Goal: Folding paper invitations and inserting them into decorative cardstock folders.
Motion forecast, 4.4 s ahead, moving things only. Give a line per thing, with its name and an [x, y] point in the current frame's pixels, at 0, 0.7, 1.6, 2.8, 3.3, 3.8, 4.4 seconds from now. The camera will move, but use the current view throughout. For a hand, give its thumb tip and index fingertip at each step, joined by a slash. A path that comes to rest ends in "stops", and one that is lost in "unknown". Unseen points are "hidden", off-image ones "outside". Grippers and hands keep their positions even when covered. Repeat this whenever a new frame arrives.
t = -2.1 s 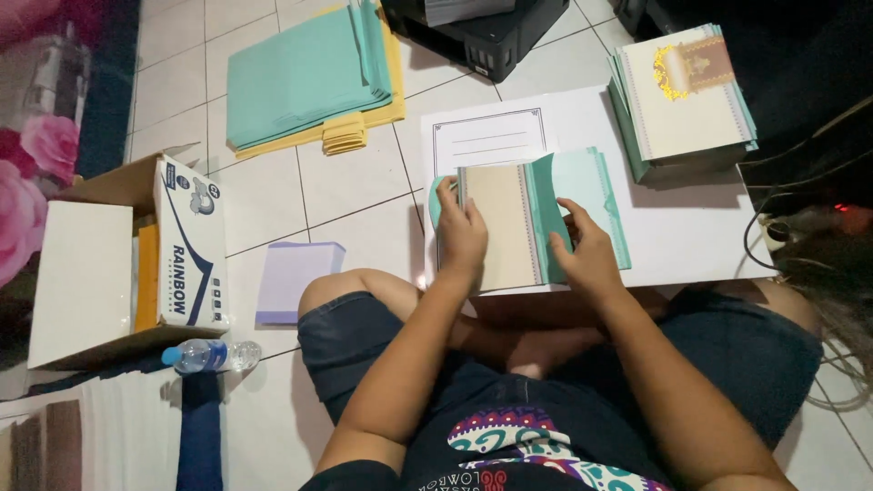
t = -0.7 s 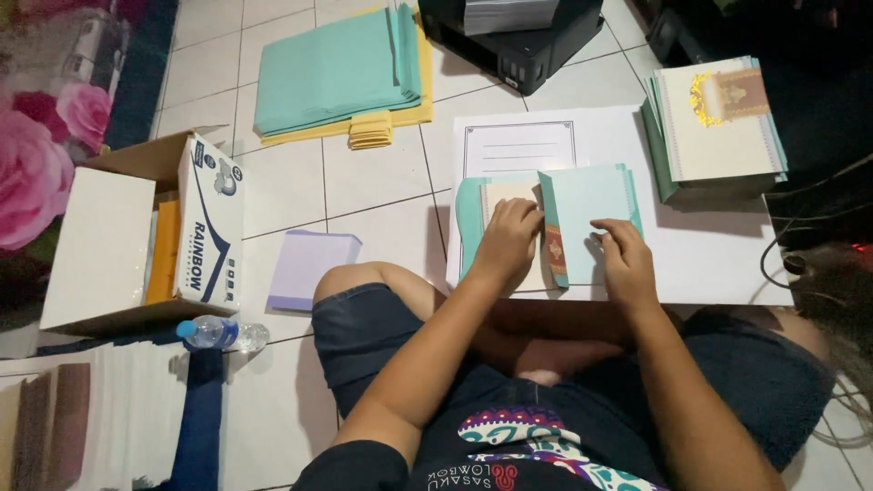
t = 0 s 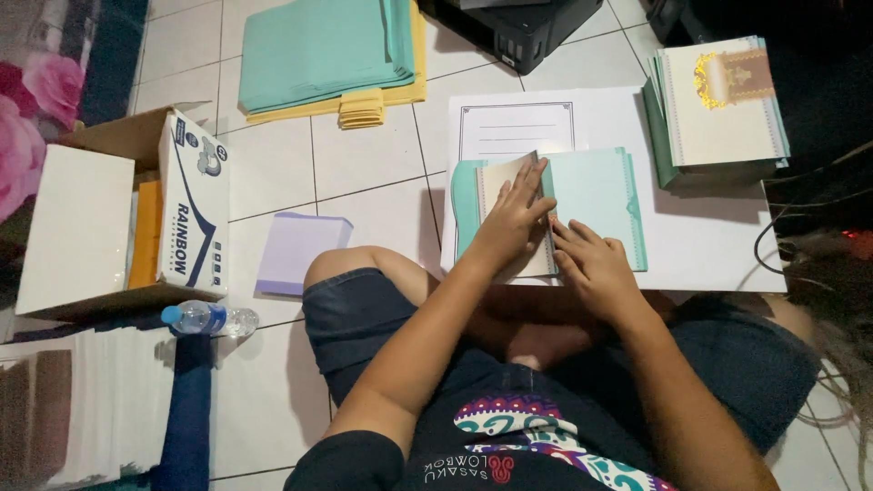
cream and teal invitation card with gold emblem: [518, 221] [520, 216] [526, 216] [520, 220] [520, 220] [585, 225] [710, 125]
left hand: [542, 223]/[550, 205] [537, 232]/[548, 227] [740, 389]/[731, 468] [539, 232]/[537, 200] [551, 290]/[554, 222] [610, 243]/[626, 233] [570, 266]/[564, 266]
right hand: [555, 253]/[545, 235] [539, 194]/[538, 164] [542, 182]/[541, 152] [542, 212]/[544, 181] [573, 239]/[559, 207] [588, 240]/[593, 214] [741, 141]/[773, 119]

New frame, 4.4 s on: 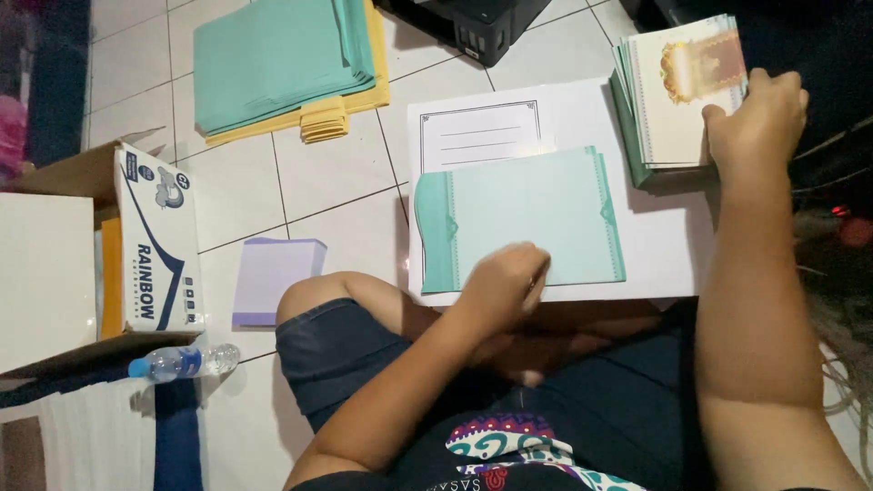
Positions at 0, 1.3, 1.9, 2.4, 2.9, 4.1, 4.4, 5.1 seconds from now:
cream and teal invitation card with gold emblem: [529, 218] [529, 218] [513, 232] [484, 248] [467, 241] [428, 244] [447, 241] [458, 243]
left hand: [544, 270]/[538, 270] [545, 262]/[548, 245] [539, 226]/[530, 191] [511, 204]/[525, 199] [492, 195]/[510, 197] [503, 202]/[498, 170] [504, 202]/[497, 170] [520, 226]/[538, 199]
right hand: [719, 111]/[751, 84] [566, 219]/[572, 205] [586, 229]/[616, 211] [536, 252]/[519, 215] [525, 246]/[524, 214] [528, 221]/[518, 188] [523, 182]/[513, 151] [585, 215]/[591, 169]

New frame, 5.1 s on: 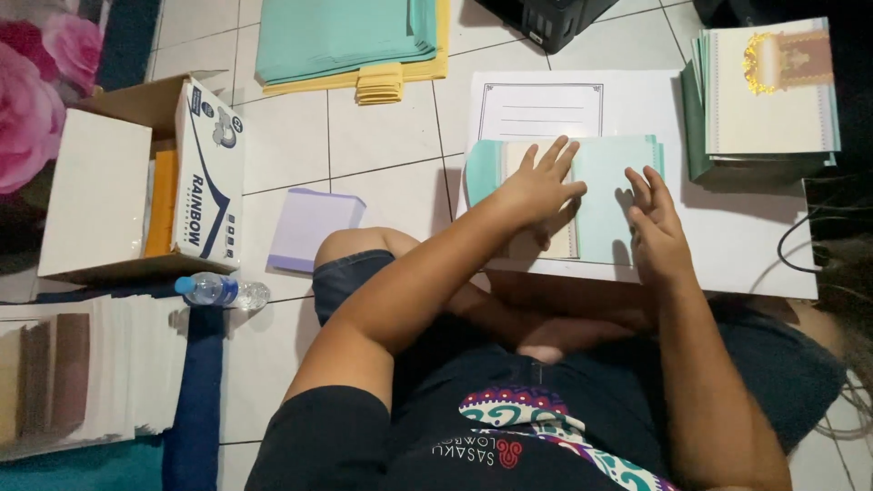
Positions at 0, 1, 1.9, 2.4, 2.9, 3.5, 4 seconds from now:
cream and teal invitation card with gold emblem: [540, 199] [526, 210] [528, 208] [531, 209] [534, 203] [529, 200] [521, 205]
left hand: [564, 217]/[586, 192] [541, 186]/[540, 152] [551, 201]/[539, 166] [545, 206]/[540, 169] [555, 205]/[571, 182] [553, 199]/[560, 197] [547, 199]/[537, 164]
right hand: [633, 214]/[647, 169] [562, 238]/[564, 215] [564, 210]/[550, 175] [589, 253]/[566, 213] [589, 225]/[594, 176] [594, 215]/[571, 209] [559, 217]/[548, 187]

